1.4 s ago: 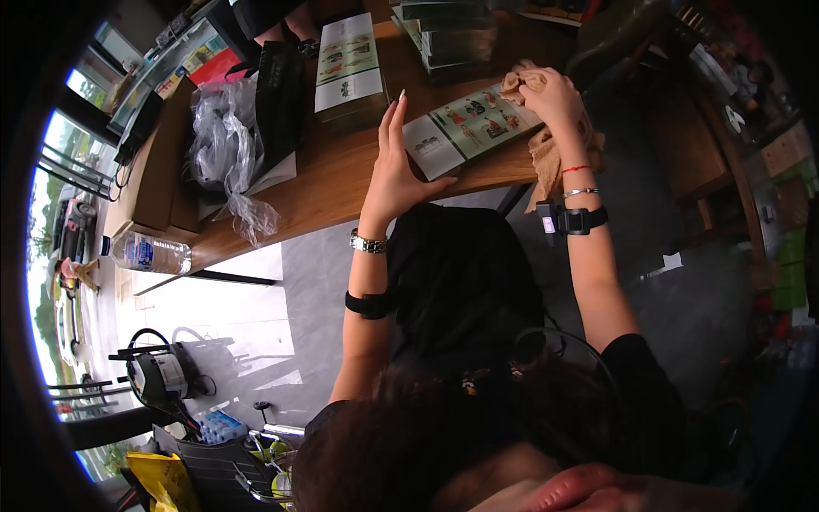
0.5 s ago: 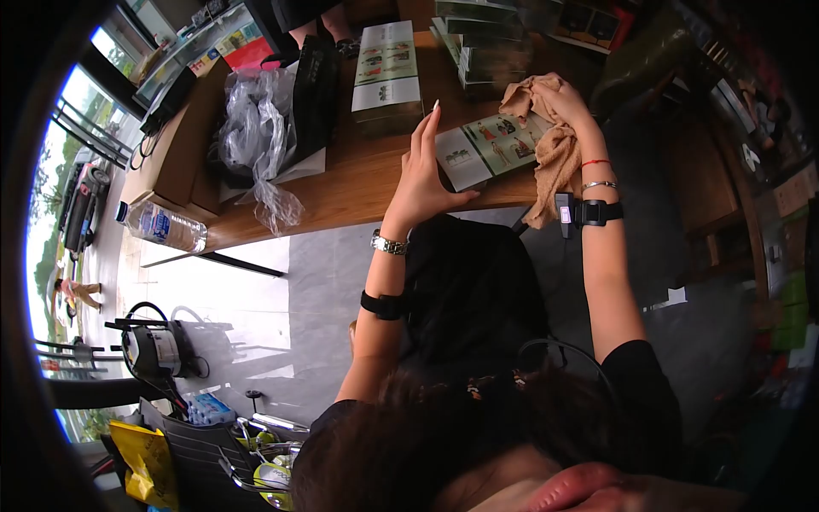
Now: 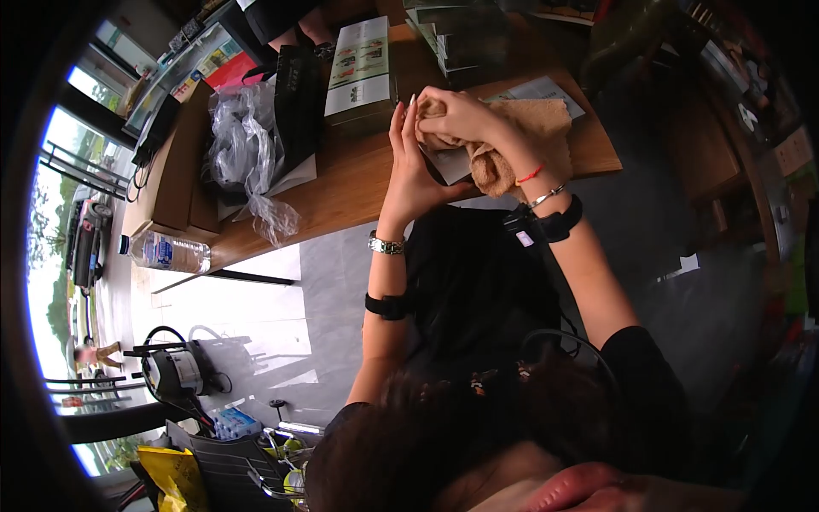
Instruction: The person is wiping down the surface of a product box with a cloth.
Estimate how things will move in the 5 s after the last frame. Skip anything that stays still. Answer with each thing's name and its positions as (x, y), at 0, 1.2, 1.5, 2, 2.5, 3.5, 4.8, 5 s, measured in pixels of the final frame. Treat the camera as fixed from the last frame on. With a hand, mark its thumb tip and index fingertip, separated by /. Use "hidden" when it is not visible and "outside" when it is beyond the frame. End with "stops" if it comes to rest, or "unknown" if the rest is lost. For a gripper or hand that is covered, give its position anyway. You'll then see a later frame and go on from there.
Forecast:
tan cloth: (518, 138) (526, 158) (516, 161) (570, 137) (516, 140) (503, 148) (474, 107) (461, 113)
green and white illustrated box: (499, 128) (502, 119) (506, 123) (503, 130) (514, 102) (492, 107) (497, 138) (495, 139)
left hand: (470, 181)/(410, 98) (440, 145)/(386, 97) (402, 125)/(425, 111) (473, 197)/(474, 136) (451, 159)/(440, 129) (403, 136)/(410, 116) (431, 131)/(424, 121) (421, 130)/(421, 123)
right hand: (417, 121)/(418, 103) (415, 144)/(414, 124) (428, 177)/(431, 158) (569, 119)/(569, 102) (423, 148)/(422, 123) (407, 149)/(415, 136) (474, 116)/(485, 86) (456, 124)/(472, 97)

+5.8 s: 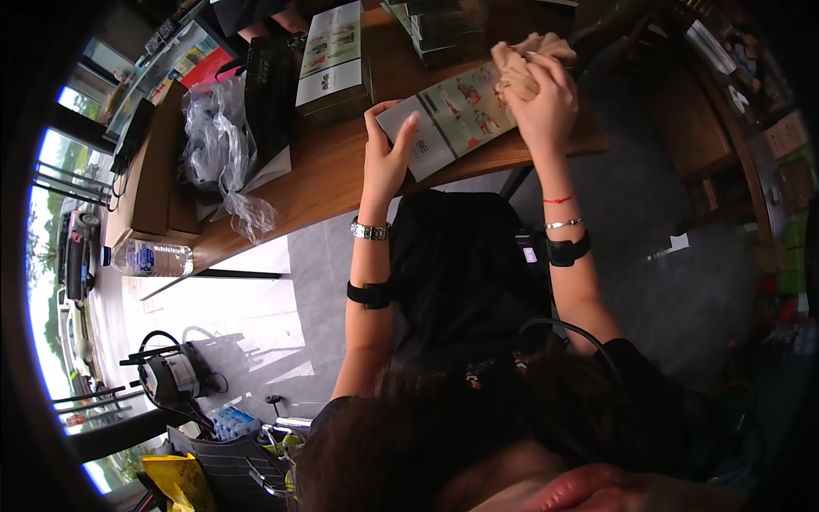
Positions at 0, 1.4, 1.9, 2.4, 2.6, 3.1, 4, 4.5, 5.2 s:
tan cloth: (522, 67) (482, 99) (541, 102) (488, 85) (426, 139) (476, 57) (520, 103) (451, 109) (525, 97)
green and white illustrated box: (463, 113) (462, 111) (458, 101) (462, 93) (481, 83) (466, 103) (457, 97) (474, 95) (419, 96)
left hand: (418, 115)/(396, 100) (433, 149)/(431, 128) (399, 113)/(397, 107) (405, 117)/(415, 108) (385, 126)/(412, 108) (400, 99)/(418, 94) (397, 108)/(421, 104) (432, 122)/(412, 105) (342, 163)/(322, 134)
right hand: (510, 78)/(526, 59) (474, 59)/(486, 41) (546, 47)/(545, 55) (476, 117)/(491, 83) (425, 163)/(423, 144) (472, 69)/(485, 47) (527, 82)/(536, 72) (440, 117)/(435, 97) (540, 36)/(562, 23)

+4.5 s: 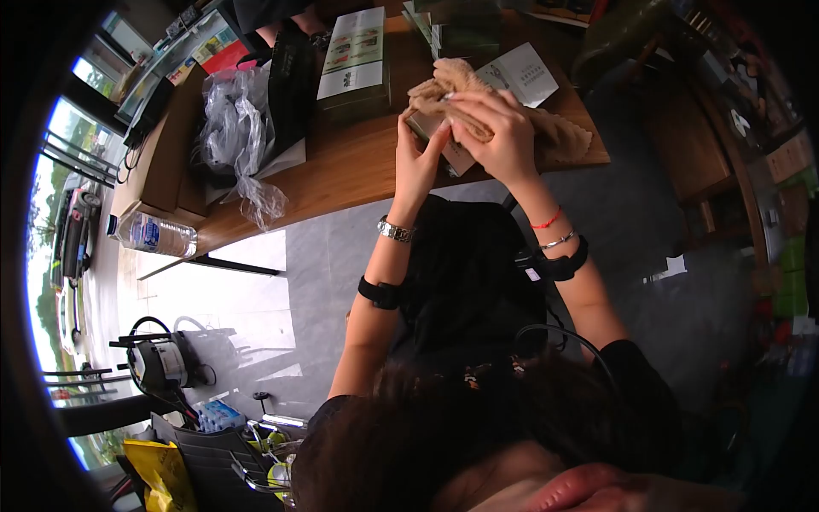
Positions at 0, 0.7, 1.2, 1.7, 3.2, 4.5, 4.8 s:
tan cloth: (467, 109) (532, 102) stops
green and white illustrated box: (486, 102) (436, 97) (438, 14) (336, 50) (334, 55) (347, 44) (348, 45)
left hand: (446, 124)/(428, 107) (359, 152)/(342, 125) (331, 86)/(305, 75) (337, 86)/(301, 69) (310, 66)/(305, 54) (341, 97)/(309, 72) (391, 98)/(345, 46)
right hand: (455, 119)/(451, 100) (550, 51)/(571, 41) (468, 25)/outside (354, 90)/(370, 44) (336, 102)/(341, 39) outside outside

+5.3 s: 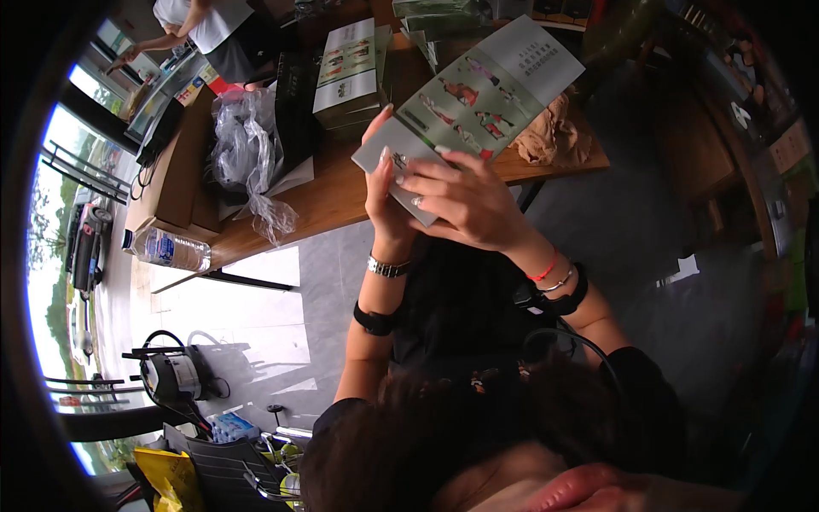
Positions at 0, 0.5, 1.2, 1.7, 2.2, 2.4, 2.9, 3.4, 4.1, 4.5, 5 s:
tan cloth: (553, 136) (527, 114) (467, 142) (521, 111) (520, 98) (534, 96) (479, 110) (482, 98) (544, 111) (455, 148) (565, 87)
green and white illustrated box: (471, 109) (411, 164) (480, 127) (466, 129) (463, 123) (479, 112) (471, 119) (469, 121) (482, 117) (487, 110) (480, 128)
left hand: (384, 165)/(383, 117) (330, 173)/(335, 167) (404, 130)/(395, 127) (415, 126)/(403, 127) (420, 130)/(411, 106) (449, 148)/(441, 118) (450, 156)/(443, 136) (450, 156)/(441, 134) (449, 158)/(443, 137) (434, 149)/(420, 131) (435, 131)/(411, 111)
right hand: (420, 220)/(416, 185) (536, 108)/(570, 73) (433, 133)/(423, 99) (478, 91)/(489, 57) (517, 72)/(535, 50) (524, 64)/(538, 43) (463, 77)/(469, 53) (453, 75)/(463, 52) (541, 52)/(552, 33) (393, 123)/(390, 93) (557, 20)/(569, 5)

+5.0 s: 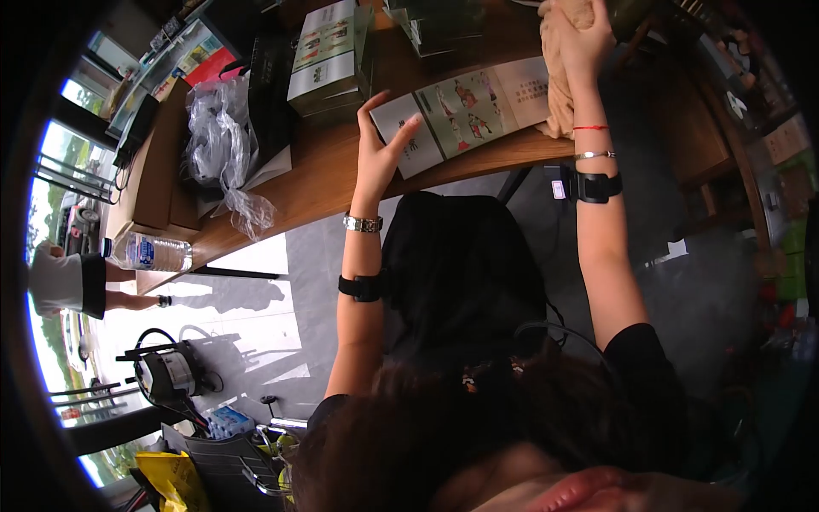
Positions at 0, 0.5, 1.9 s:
tan cloth: (561, 70) (467, 113) (527, 88)
left hand: (419, 115)/(393, 93) (450, 173)/(416, 87) (442, 176)/(395, 85)
right hand: outside (446, 105)/(460, 70) (513, 72)/(530, 47)

